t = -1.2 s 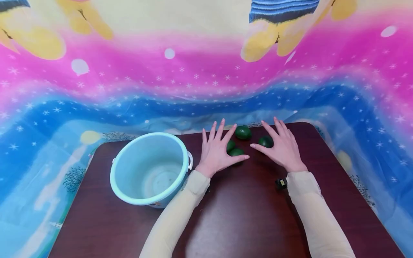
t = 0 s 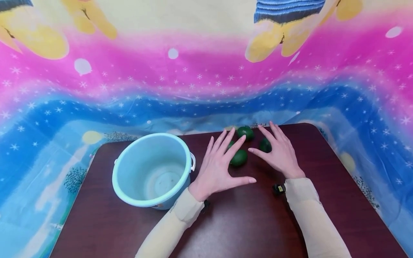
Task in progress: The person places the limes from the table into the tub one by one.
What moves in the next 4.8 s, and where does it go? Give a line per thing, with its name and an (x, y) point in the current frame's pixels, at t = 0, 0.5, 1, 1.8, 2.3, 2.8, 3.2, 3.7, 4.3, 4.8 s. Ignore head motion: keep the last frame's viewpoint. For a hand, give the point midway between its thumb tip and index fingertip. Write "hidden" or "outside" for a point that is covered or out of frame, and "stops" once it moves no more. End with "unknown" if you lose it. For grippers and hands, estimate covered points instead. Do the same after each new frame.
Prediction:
left hand: (251, 158) (247, 177) (224, 176) (169, 165) (139, 158) (130, 158) (123, 163) (122, 162) (126, 167) (126, 170)
right hand: (258, 138) (257, 140) (253, 142) (251, 145) unknown

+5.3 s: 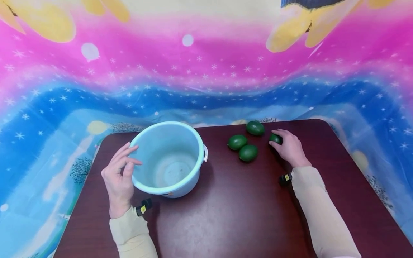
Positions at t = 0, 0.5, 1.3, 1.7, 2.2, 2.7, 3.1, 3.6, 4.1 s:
left hand: (138, 162) (137, 161) (139, 159) (140, 158) (145, 160) stops

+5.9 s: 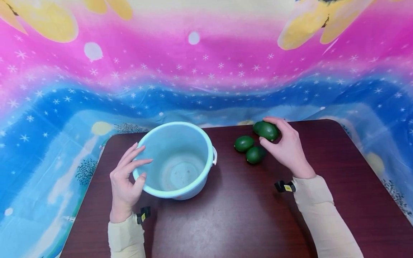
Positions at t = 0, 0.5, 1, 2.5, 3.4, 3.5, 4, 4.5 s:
green lime: (268, 132) (264, 131) (255, 131) (237, 136) (229, 139) (229, 139) (222, 139) (209, 145)
left hand: (148, 168) (152, 168) (154, 165) (151, 158) (154, 165) stops
right hand: (265, 128) (261, 128) (252, 129) (234, 136) (226, 139) (225, 138) (217, 140) (204, 147)

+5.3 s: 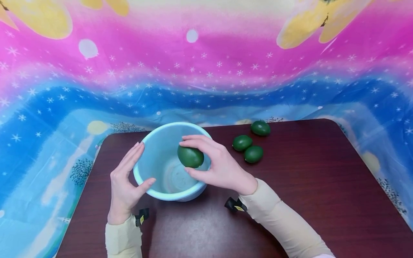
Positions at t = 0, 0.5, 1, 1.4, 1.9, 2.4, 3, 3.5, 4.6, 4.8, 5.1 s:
green lime: (191, 155) (189, 156) (189, 157) (185, 186) stops
right hand: (185, 158) (183, 159) (183, 160) (183, 161) (183, 160) (185, 158) (209, 142) (225, 141) (250, 133) (254, 131) (259, 129)

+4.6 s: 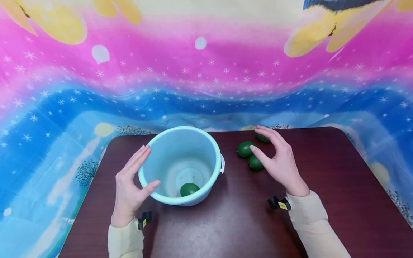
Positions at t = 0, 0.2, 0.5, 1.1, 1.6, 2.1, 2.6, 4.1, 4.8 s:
right hand: (255, 139) (260, 137) (264, 135) (272, 132) (275, 130) (277, 129) (276, 127) (268, 127) (266, 130)

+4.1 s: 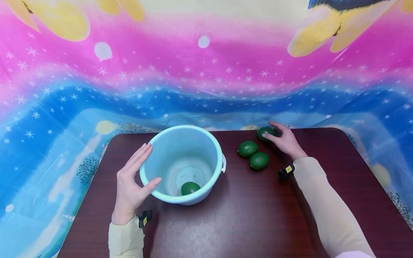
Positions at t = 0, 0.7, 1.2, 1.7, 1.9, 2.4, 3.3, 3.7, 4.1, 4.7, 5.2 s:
right hand: (269, 127) (268, 130) (268, 130) (272, 128) (272, 128) (273, 128) (274, 128) (274, 129) (272, 130) (265, 134) (262, 135)

